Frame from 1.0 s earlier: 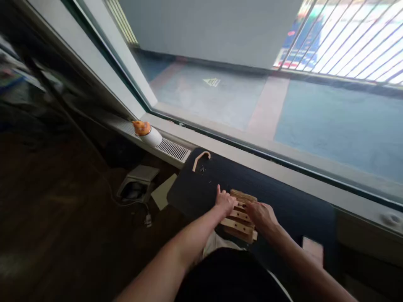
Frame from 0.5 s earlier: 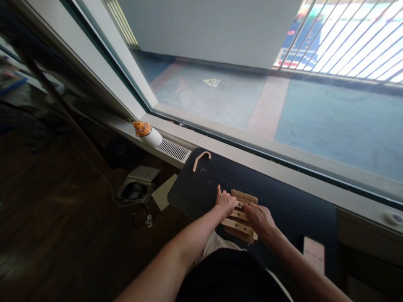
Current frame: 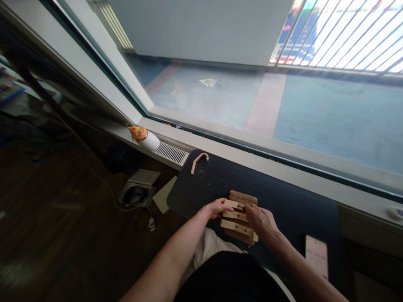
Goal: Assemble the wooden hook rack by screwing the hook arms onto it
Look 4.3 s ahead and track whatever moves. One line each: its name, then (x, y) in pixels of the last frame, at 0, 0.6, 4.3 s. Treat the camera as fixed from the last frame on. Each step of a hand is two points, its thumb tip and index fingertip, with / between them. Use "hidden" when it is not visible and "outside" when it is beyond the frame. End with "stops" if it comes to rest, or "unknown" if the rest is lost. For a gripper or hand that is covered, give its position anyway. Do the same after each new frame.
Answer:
wooden hook rack: (240, 217) (249, 219) (287, 194)
black-handled screwdriver: (244, 209) (255, 211) hidden
left hand: (234, 211)/(232, 204) (247, 215)/(245, 206) (287, 211)/(269, 173)
right hand: (251, 212)/(248, 214) (260, 213)/(258, 216) unknown

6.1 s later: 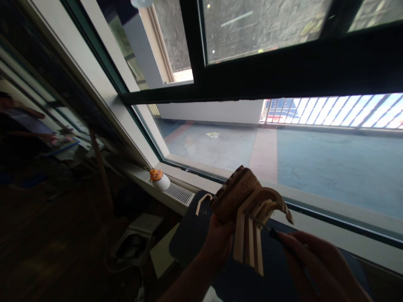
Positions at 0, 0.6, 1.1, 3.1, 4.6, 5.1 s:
black-handled screwdriver: hidden (274, 237) (269, 233) (265, 234) (272, 236) (271, 235)

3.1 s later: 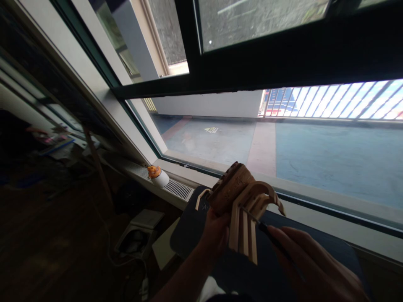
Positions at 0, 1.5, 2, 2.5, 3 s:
black-handled screwdriver: (264, 228) (271, 230) (270, 229) (273, 233) (268, 231)
right hand: (286, 256)/(269, 232) (283, 247)/(273, 228) (289, 251)/(272, 229) (279, 246)/(272, 228) (283, 250)/(267, 229)

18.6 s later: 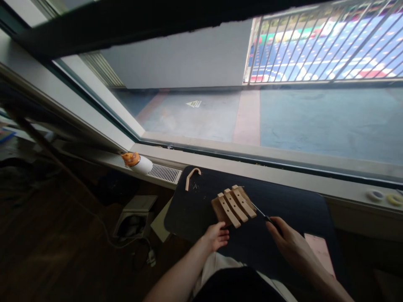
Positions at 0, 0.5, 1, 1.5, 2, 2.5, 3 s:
wooden hook rack: (233, 207) (237, 216) stops
black-handled screwdriver: (266, 218) (249, 228) (252, 230) hidden hidden hidden hidden
left hand: (223, 221)/(224, 224) (222, 228)/(217, 216) (227, 235)/(224, 227) (232, 242)/(231, 234) (237, 239)/(235, 229) stops
right hand: (268, 222)/(266, 223) (250, 233)/(249, 232) (255, 236)/(253, 235) (252, 227)/(251, 228) (252, 227)/(253, 229) (254, 224)/(251, 226) (249, 220)/(246, 223)

